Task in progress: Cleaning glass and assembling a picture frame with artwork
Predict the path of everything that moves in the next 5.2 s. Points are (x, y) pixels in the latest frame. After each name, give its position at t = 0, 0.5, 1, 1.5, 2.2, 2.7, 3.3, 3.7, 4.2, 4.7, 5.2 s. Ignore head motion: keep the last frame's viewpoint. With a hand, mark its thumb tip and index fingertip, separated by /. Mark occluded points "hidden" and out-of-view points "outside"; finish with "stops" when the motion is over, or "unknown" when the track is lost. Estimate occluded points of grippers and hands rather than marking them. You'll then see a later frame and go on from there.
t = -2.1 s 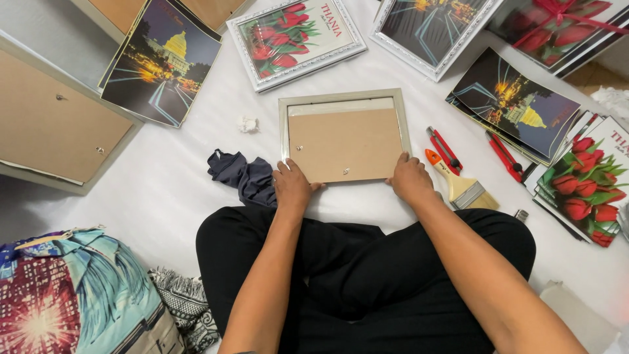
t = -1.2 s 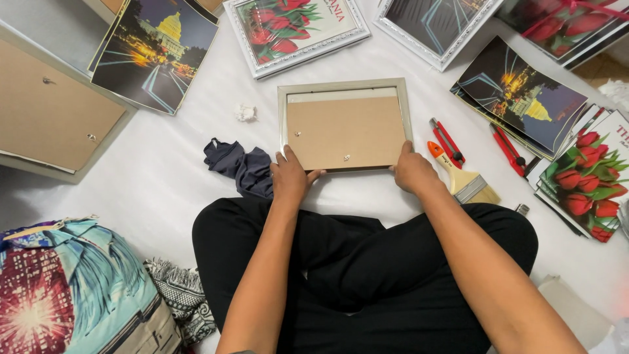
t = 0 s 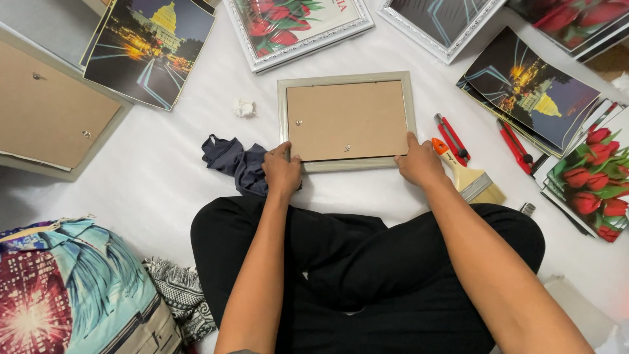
left hand: (297, 157)/(289, 146) (298, 157)/(288, 145) (295, 157)/(291, 146) (298, 158)/(290, 148) (294, 162)/(276, 119) (287, 139)/(272, 117) (294, 139)/(276, 119) (301, 149)/(281, 125) (341, 189)/(332, 176) (409, 234)/(396, 220) (397, 239)/(386, 228)
right hand: (398, 157)/(412, 136) (399, 152)/(411, 137) (402, 161)/(400, 140) (402, 165)/(403, 142) (324, 157)/(320, 139) (327, 156)/(323, 145) (331, 158)/(328, 141) (357, 171)/(363, 147) (387, 187)/(387, 169) (343, 200)/(342, 175) (87, 191)/(92, 161)

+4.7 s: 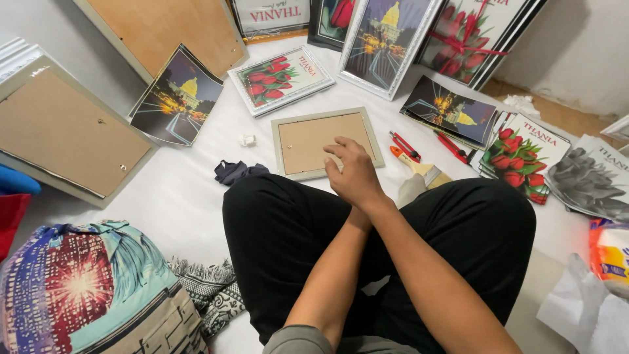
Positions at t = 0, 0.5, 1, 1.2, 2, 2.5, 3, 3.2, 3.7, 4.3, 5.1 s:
orange-tipped paintbrush: (422, 169) (422, 169) (422, 169) (422, 169) (412, 183) (389, 159) (296, 157) (296, 158) (343, 141) (356, 140) (361, 136)
left hand: (388, 221)/(376, 216) (379, 224)/(370, 221) (374, 244)/(368, 242) (380, 246)/(378, 246) (280, 154)/(273, 155) (279, 143)/(272, 143) (280, 145)/(260, 143) (280, 146)/(259, 143) (278, 146)/(260, 144) (276, 150)/(259, 146) (278, 149)/(264, 147)
right hand: (327, 162)/(325, 150) (200, 131)/(198, 125) (228, 113)/(225, 105) (283, 113)/(285, 107) (402, 177)/(409, 169) (383, 146)/(396, 149) (305, 165)/(302, 159) (298, 165)/(294, 161) (344, 145)/(346, 148) (357, 139)/(353, 136) (360, 136)/(359, 133)

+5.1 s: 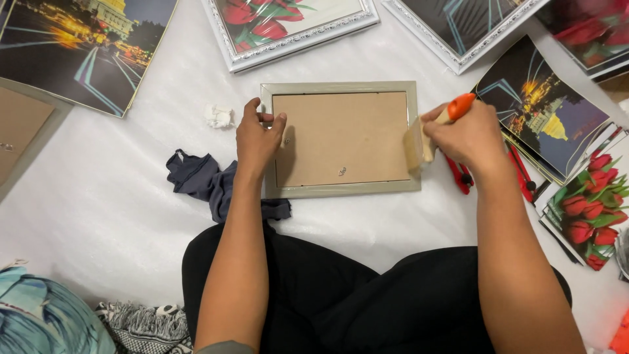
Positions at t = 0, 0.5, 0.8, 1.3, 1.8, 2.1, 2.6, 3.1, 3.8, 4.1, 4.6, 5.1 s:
orange-tipped paintbrush: (430, 134) (418, 124) (352, 156) (287, 98) (313, 105) (422, 95) (429, 194) (396, 233) (396, 233) (402, 236) (414, 216) (459, 182)
left hand: (282, 117)/(257, 103) (276, 113)/(243, 100) (248, 99)/(227, 104) (242, 99)/(225, 104) (246, 103)/(228, 104) (250, 106)/(232, 104) (267, 115)/(253, 109) (272, 148)/(258, 142) (294, 182)/(291, 173) (304, 190)/(295, 174) (301, 160)/(289, 165) (284, 145)/(276, 151)
right hand: (428, 131)/(425, 121) (419, 122)/(416, 110) (354, 165)/(343, 144) (288, 93)/(283, 82) (316, 101)/(315, 90) (428, 89)/(425, 79) (400, 184)/(416, 181) (384, 220)/(386, 214) (395, 183)/(401, 183) (361, 229)/(367, 210) (374, 207)/(376, 197) (399, 180)/(393, 172)

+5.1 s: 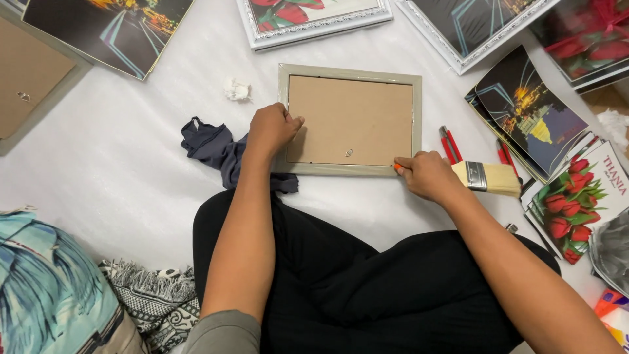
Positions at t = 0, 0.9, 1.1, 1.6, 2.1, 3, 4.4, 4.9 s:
orange-tipped paintbrush: (458, 174) (455, 174) (455, 174) (456, 175) (407, 175) (369, 168) (348, 111) (348, 110)
left hand: (297, 123)/(289, 128) (288, 128)/(273, 121) (290, 129)/(273, 121) (300, 156)/(286, 133) (292, 141)/(276, 128) stops
right hand: (402, 168)/(396, 161) (398, 168)/(395, 161) (398, 168)/(396, 161) (398, 166)/(395, 160) (351, 173)/(350, 164) (314, 168)/(316, 160) (292, 120)/(299, 118) (293, 123)/(300, 118)

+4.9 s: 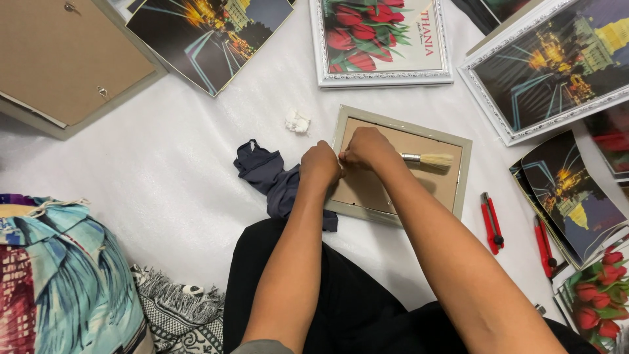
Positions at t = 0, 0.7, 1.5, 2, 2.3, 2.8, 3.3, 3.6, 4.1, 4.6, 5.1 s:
orange-tipped paintbrush: (402, 157) (400, 156) (445, 128) (443, 127) (443, 127) (448, 124) (440, 120) (449, 122) (530, 164) (513, 159) (512, 160)
left hand: (337, 175)/(324, 157) (337, 175)/(323, 157) (365, 174)/(367, 144) (372, 177)/(368, 144) (372, 177)/(367, 144) (371, 177)/(367, 143) (371, 177)/(366, 144) (372, 176)/(367, 144) (388, 191)/(392, 161) stops
right hand: (346, 158)/(352, 155) (344, 158)/(354, 156) (389, 122)/(387, 120) (387, 125)/(383, 120) (388, 124)/(382, 119) (390, 121)/(386, 114) (383, 124)/(380, 118) (390, 123)/(385, 117) (467, 144)/(462, 138) (455, 143)/(449, 137) (456, 146)/(447, 137)

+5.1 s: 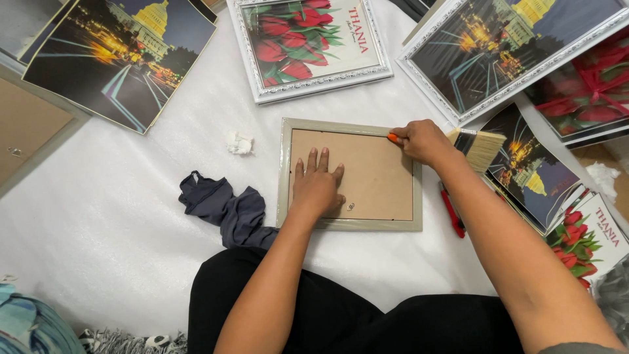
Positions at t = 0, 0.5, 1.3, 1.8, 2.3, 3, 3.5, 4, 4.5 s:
orange-tipped paintbrush: (453, 145) (450, 214) (441, 228) (441, 228) (368, 203) (376, 214) (366, 224) (426, 189) (342, 180)
left hand: (342, 200)/(340, 167) (321, 158)/(306, 136) (302, 174)/(276, 146) (300, 174)/(274, 146) (293, 169)/(273, 157) (287, 176)/(273, 162) (290, 179)/(273, 163) (290, 178)/(275, 162) (288, 173)/(275, 162)
right hand: (400, 141)/(391, 133) (427, 174)/(429, 169) (420, 187)/(421, 180) (417, 186)/(418, 178) (365, 184)/(378, 173) (381, 220)/(373, 209) (369, 231)/(363, 220) (428, 185)/(427, 181) (344, 166)/(343, 164)

